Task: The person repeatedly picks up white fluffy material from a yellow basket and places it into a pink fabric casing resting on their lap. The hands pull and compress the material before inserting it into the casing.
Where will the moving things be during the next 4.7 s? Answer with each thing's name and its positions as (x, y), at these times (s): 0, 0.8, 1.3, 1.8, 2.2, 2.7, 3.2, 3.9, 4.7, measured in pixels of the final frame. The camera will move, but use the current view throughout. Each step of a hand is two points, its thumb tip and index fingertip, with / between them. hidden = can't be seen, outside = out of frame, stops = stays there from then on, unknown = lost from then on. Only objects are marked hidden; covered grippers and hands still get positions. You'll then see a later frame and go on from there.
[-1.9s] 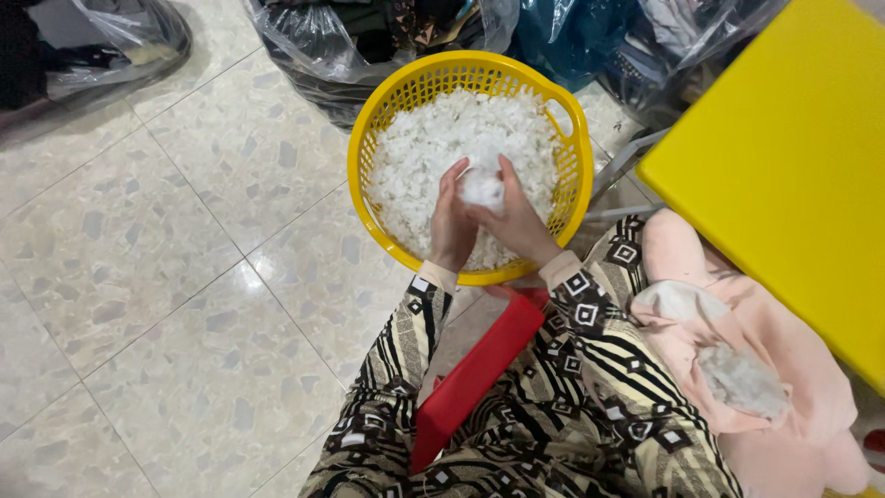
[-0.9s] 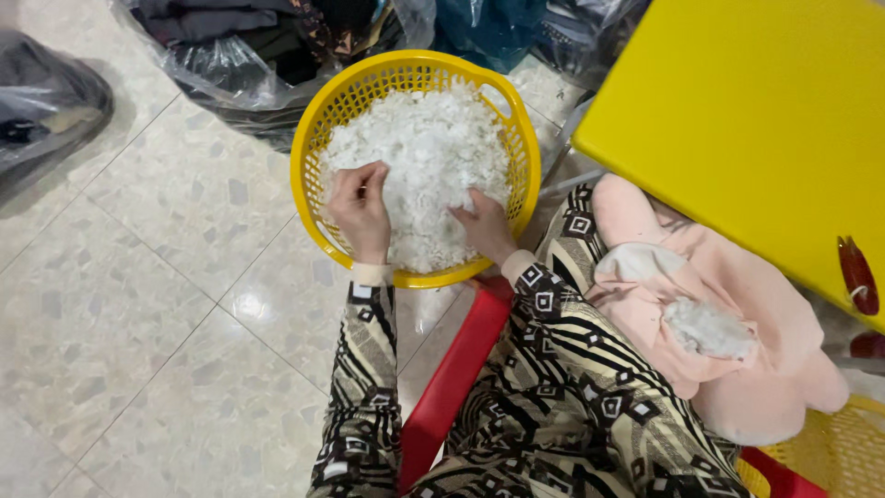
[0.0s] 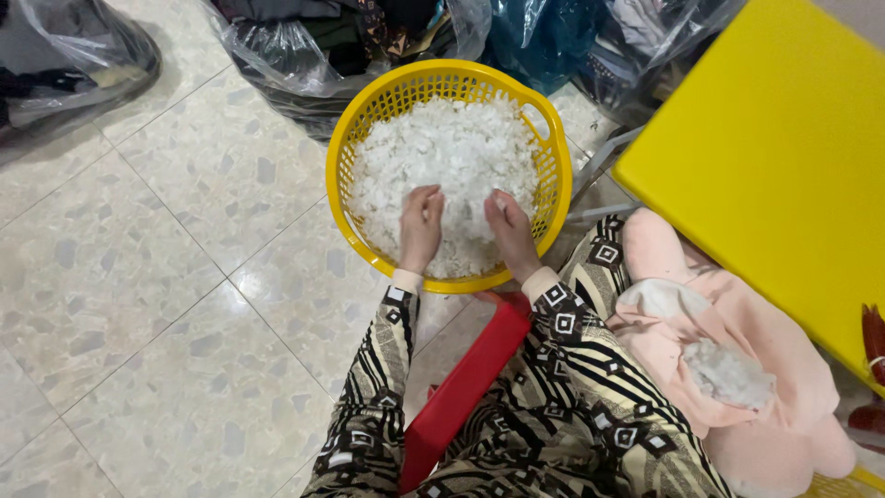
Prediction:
clump of white stuffing: (465, 210) (454, 214) (460, 213) (450, 208) (431, 220) (446, 216) (453, 214) (454, 216) (467, 224)
left hand: (442, 197)/(437, 185) (456, 218)/(457, 212) (459, 223)/(451, 201) (449, 224)/(438, 200) (438, 219)/(438, 215) (431, 207)/(437, 202) (431, 207)/(451, 194) (402, 198)/(372, 189) (450, 222)/(441, 195)
right hand: (490, 203)/(487, 191) (511, 166)/(510, 165) (482, 185)/(484, 185) (466, 208)/(468, 180) (497, 176)/(497, 176) (466, 210)/(467, 203) (452, 229)/(458, 205) (487, 227)/(491, 225) (484, 233)/(479, 228)

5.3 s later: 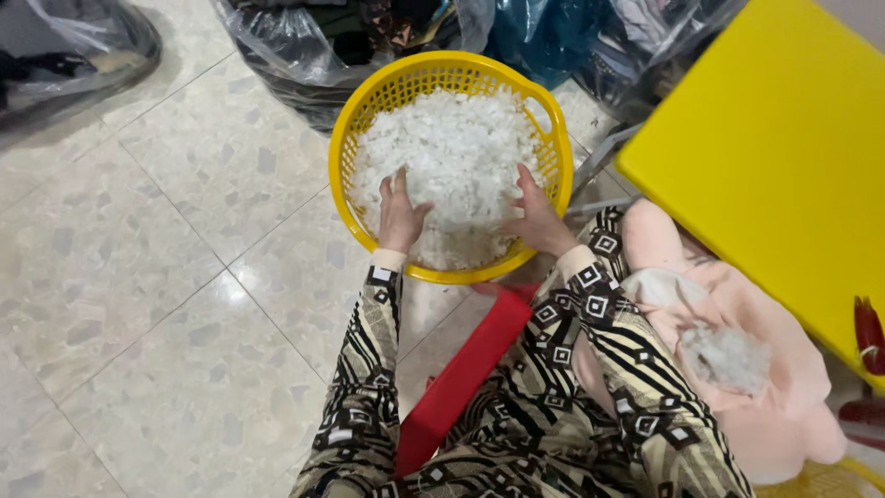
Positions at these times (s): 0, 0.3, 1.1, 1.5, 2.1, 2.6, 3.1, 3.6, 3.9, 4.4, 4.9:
clump of white stuffing: (726, 357) (731, 355) (742, 351) (760, 353) (748, 337) (649, 215) (560, 219) (467, 191) (455, 190) (449, 188) (438, 192)
pink plush fabric casing: (722, 349) (722, 349) (736, 365) (747, 371) (737, 365) (714, 347) stops
left hand: (430, 201)/(401, 165) (503, 205)/(494, 161) (723, 388)/(786, 324) (747, 361)/(781, 342) (764, 338)/(807, 337) (649, 207)/(655, 181) (545, 213)/(556, 171) (439, 173)/(453, 154) (450, 188)/(445, 169) (454, 194)/(441, 183) (420, 189)/(411, 178)
right hand: (501, 227)/(517, 168) (659, 266)/(661, 222) (734, 368)/(771, 326) (727, 369)/(820, 332) (715, 349)/(728, 335) (721, 387)/(731, 348) (573, 286)/(580, 216) (481, 205)/(478, 169) (485, 188)/(491, 172) (495, 182)/(490, 181) (478, 200)/(491, 156)

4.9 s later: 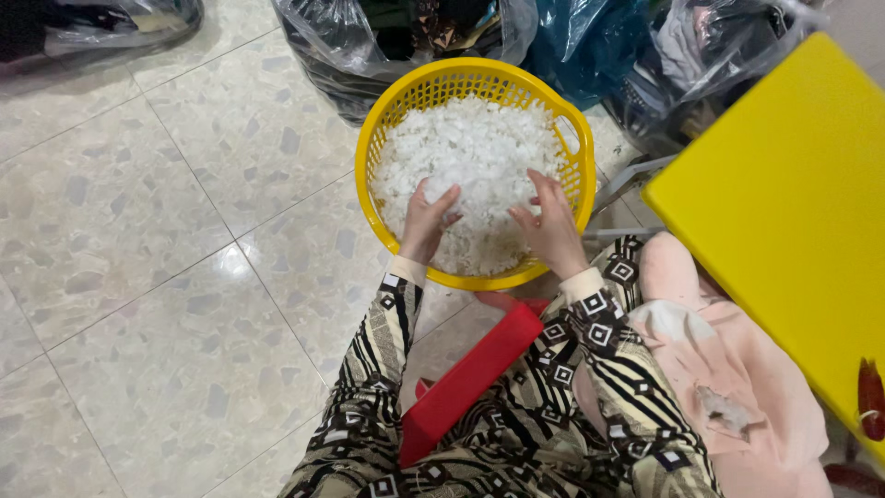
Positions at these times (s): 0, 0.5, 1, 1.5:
clump of white stuffing: (473, 194) (442, 194) (481, 196) (481, 203)
left hand: (455, 189)/(447, 177) (441, 189)/(436, 181) (476, 209)/(477, 196) (472, 210)/(473, 204)
right hand: (513, 207)/(532, 166) (541, 180)/(543, 177) (522, 186)/(522, 184) (501, 209)/(503, 186)

